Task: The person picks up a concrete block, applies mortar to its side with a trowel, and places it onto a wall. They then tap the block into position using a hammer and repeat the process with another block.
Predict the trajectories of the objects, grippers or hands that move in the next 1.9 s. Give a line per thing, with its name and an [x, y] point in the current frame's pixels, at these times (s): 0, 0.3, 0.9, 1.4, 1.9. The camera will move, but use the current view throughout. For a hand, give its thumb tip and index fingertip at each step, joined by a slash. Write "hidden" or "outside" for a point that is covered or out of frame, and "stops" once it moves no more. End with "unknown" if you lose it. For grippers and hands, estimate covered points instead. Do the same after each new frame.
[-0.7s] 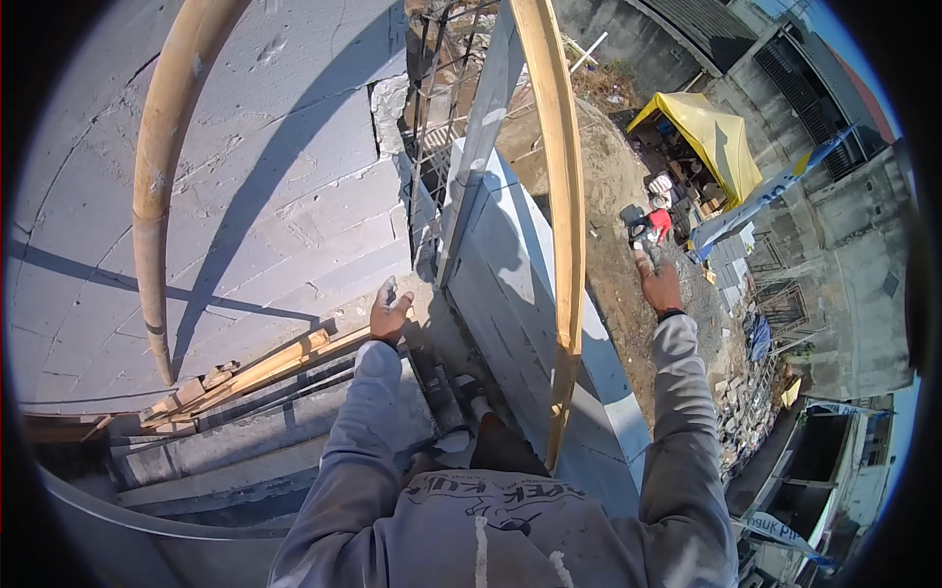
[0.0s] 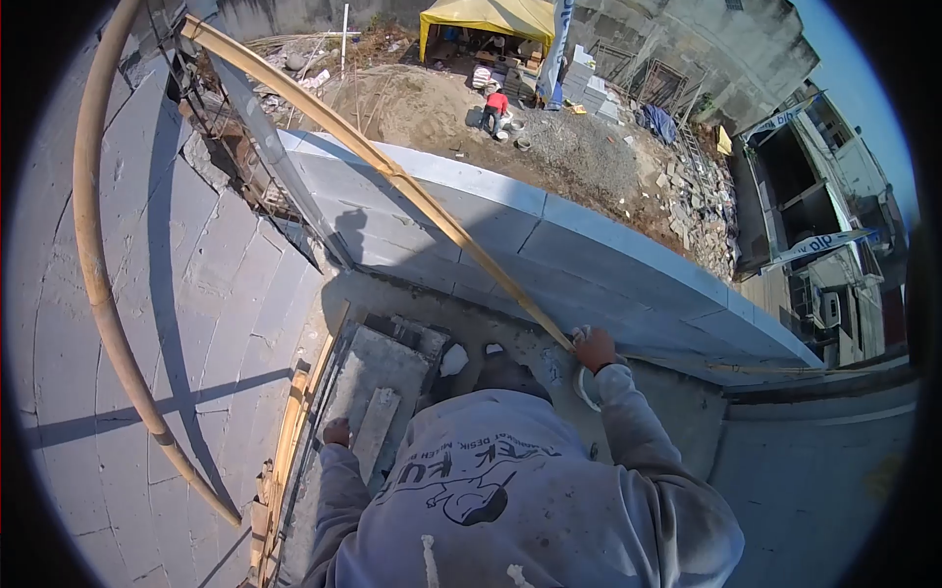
left hand: [345, 419]/[344, 417] [374, 372]/[374, 374] [527, 389]/[517, 392] [593, 388]/[586, 387] [582, 388]/[584, 372]
right hand: [579, 330]/[588, 337] [619, 416]/[622, 425] [662, 476]/[659, 480] [604, 536]/[593, 541] [612, 547]/[603, 553]

